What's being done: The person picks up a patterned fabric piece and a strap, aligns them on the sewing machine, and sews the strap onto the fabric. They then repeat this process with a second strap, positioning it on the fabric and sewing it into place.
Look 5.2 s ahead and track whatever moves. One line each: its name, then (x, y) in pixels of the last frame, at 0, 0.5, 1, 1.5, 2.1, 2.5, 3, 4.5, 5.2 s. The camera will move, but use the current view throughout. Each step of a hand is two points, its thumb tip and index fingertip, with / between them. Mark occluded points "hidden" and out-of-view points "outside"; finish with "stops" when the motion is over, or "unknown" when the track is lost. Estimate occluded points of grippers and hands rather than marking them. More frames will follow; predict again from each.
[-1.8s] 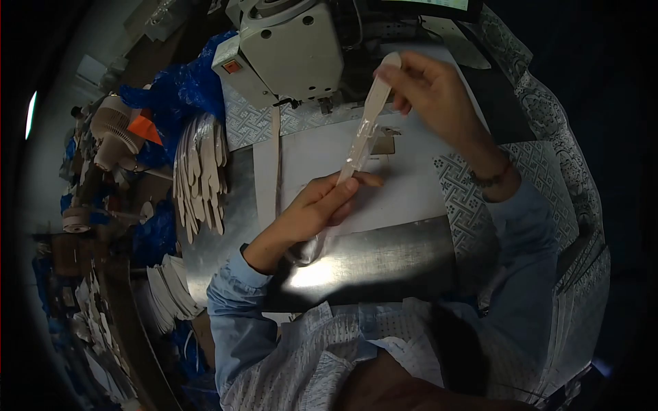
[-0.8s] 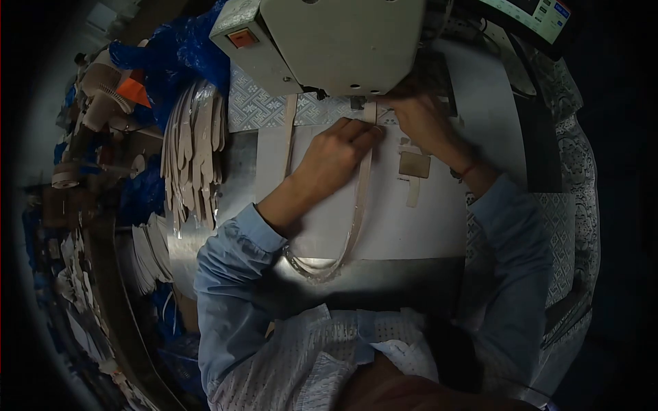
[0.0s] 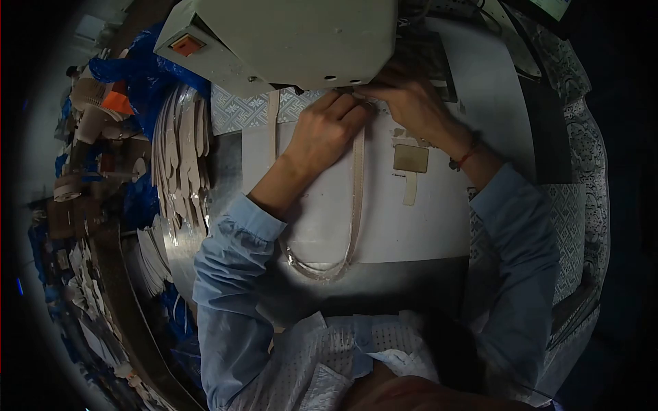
beige leather strap: (323, 274) (323, 274) (325, 276) (324, 274) (323, 284) (317, 299) (319, 270) (279, 320) (254, 327)
silver patterned fabric panel: (255, 108) (255, 108) (255, 108) (255, 108) (255, 108) (255, 108) (255, 108) (188, 141) (146, 256)
left hand: (354, 122)/(363, 113) (350, 134)/(365, 114) (345, 140)/(362, 117) (346, 139)/(360, 119) (348, 144)/(356, 130) (339, 166)/(345, 155) (341, 148)/(351, 125) (192, 196)/(181, 168) (175, 301)/(155, 292)
right hand: (382, 96)/(363, 90) (387, 88)/(367, 87) (387, 97)/(369, 94) (387, 97)/(367, 93) (386, 111)/(367, 105) (383, 139)/(366, 132) (380, 145)/(371, 124) (374, 170)/(377, 164) (386, 128)/(382, 123)

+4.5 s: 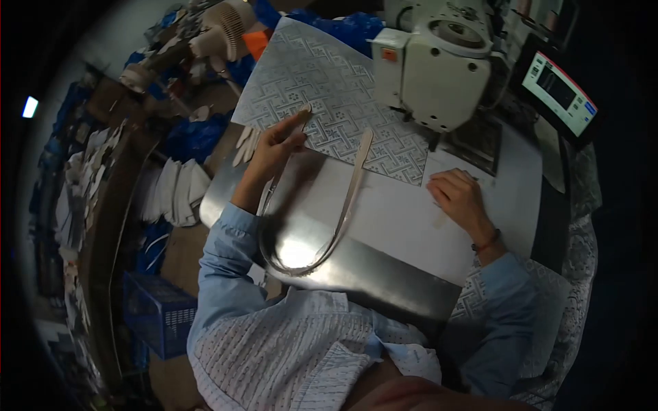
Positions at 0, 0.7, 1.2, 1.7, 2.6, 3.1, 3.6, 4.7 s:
beige leather strap: (294, 271) (262, 270) (265, 267) (262, 278) hidden hidden hidden hidden
silver patterned fabric panel: (331, 101) (223, 152) (223, 155) (170, 221) hidden hidden hidden hidden
silver patterned fabric panel: (540, 308) (540, 308) (540, 308) (540, 308) (540, 308) (540, 308) (508, 300) (441, 268)
left hand: (302, 136)/(304, 115) (207, 207)/(194, 189) (211, 208)/(198, 191) (183, 257)/(172, 255) (304, 269)/(307, 265) (289, 323)/(315, 318) (227, 396)/outside (363, 195)/(371, 195)
right hand: (431, 188)/(435, 185) (442, 176)/(440, 172) (447, 174)/(445, 168) (448, 174)/(446, 169) (446, 183)/(442, 173) (465, 317)/(472, 305) (444, 360)/(470, 330) (335, 331)/(338, 310)

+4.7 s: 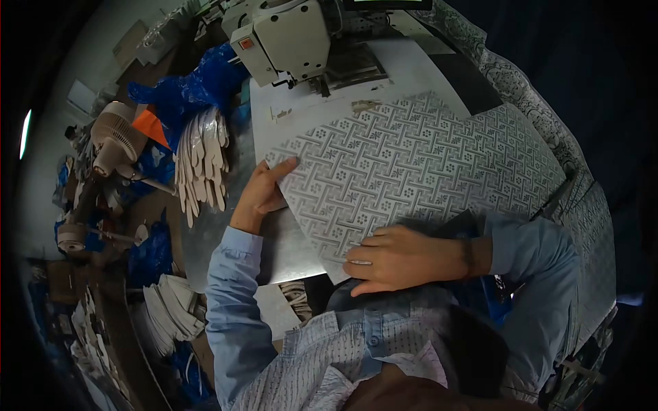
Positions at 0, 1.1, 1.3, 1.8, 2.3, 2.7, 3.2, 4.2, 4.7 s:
silver patterned fabric panel: (406, 175) (351, 122) (353, 136) (350, 132) (334, 101) (351, 101) stops
left hand: (294, 160)/(302, 160) (260, 109)/(269, 93) (273, 122)/(289, 104) (284, 118)/(301, 100) (281, 82)/(279, 72) (288, 77)/(286, 68) (314, 130)/(289, 110) (323, 131)/(298, 108) (324, 132)/(298, 109)
right hand: (364, 281)/(349, 260) (405, 61)/(394, 52) (408, 80)/(385, 79) (407, 88)/(390, 85) (396, 56)/(385, 49) (386, 43)/(383, 39) (395, 50)/(404, 50) (402, 46)/(409, 44) (403, 45)/(412, 43)

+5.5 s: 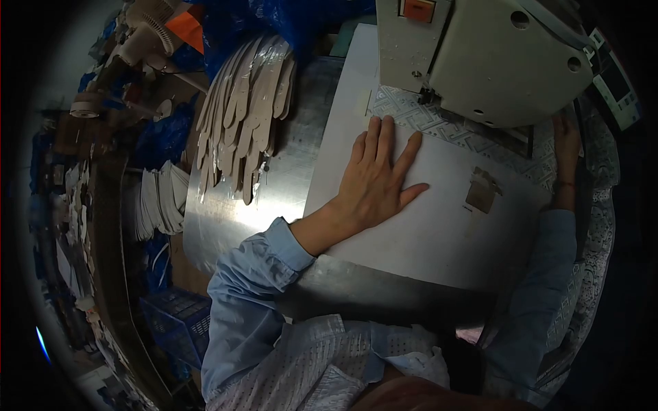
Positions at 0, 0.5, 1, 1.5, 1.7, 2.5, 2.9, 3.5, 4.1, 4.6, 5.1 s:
silver patterned fabric panel: (468, 138) (501, 151) (531, 167) (530, 168) (524, 165) (488, 146) (486, 147) (547, 154) stops
beige leather strap: hidden hidden hidden hidden hidden hidden hidden hidden (267, 69) (317, 190) (343, 302)
left hand: (424, 187)/(419, 135) (425, 189)/(424, 135) (423, 189)/(427, 138) (423, 190)/(425, 137) (417, 191)/(416, 139) (414, 194)/(417, 148) (410, 198)/(413, 152) (249, 91)/(244, 74) (269, 98)/(284, 80) (304, 162)/(322, 125) (417, 276)/(438, 237)

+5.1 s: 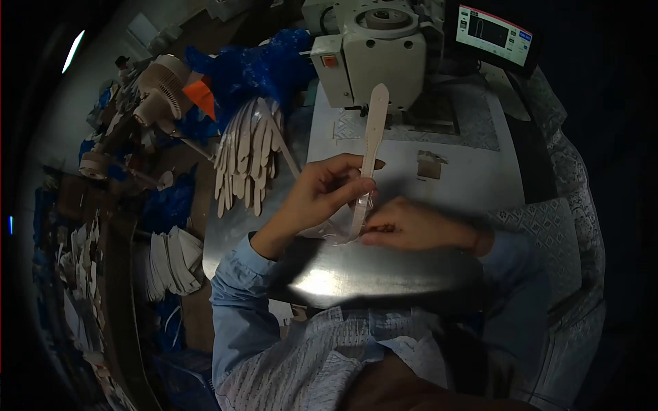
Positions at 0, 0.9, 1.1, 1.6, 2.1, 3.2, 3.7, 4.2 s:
beige leather strap: (331, 234) (348, 222) (348, 213) (349, 205) (350, 204) (354, 210) (355, 212) (351, 218)
left hand: (367, 186)/(375, 165) (397, 169)/(414, 157) (391, 155)/(406, 141) (386, 148)/(401, 135) (388, 146)/(401, 131) (394, 151)/(404, 138) (391, 151)/(399, 135) (389, 158)/(396, 137)
right hand: (368, 246)/(370, 240) (409, 124)/(409, 124) (409, 118)/(404, 108) (415, 128)/(401, 119) (414, 128)/(401, 120) (413, 118)/(398, 113) (412, 134)/(401, 131) (415, 135)/(401, 132)

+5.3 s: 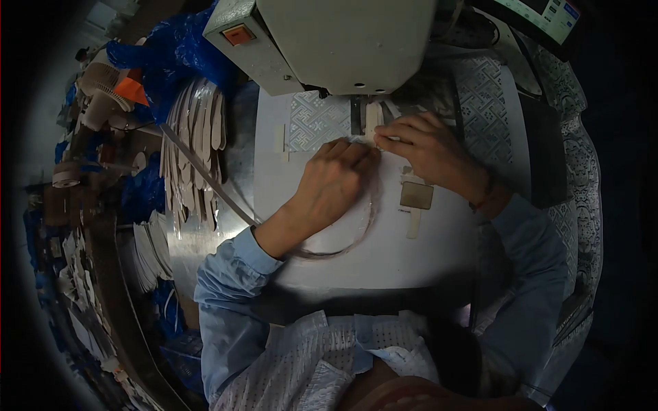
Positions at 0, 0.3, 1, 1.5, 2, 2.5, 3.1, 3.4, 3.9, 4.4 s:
silver patterned fabric panel: (480, 115) (480, 115) (412, 115) (410, 116) (420, 117) (391, 114) (409, 113) (359, 113) (373, 112) (382, 110)
beige leather strap: (319, 256) (311, 246) (300, 241) (309, 239) (296, 236) (274, 241) (289, 232) (256, 250) (252, 251) (248, 254)
left hand: (359, 172)/(370, 154) (354, 160)/(365, 141) (292, 139)/(312, 122) (297, 74)/(299, 64) (318, 87)/(314, 73) (280, 85)/(273, 73) (298, 87)/(292, 78) (249, 87)/(243, 78) (241, 92)/(234, 83) (234, 94)/(226, 82)
right hand: (401, 148)/(381, 140) (420, 138)/(404, 123) (469, 42)/(471, 47) (482, 41)/(486, 40) (479, 43)/(480, 52) (452, 30)/(453, 36) (471, 39)/(475, 40) (430, 30)/(430, 23) (442, 155)/(446, 131) (435, 159)/(445, 129)

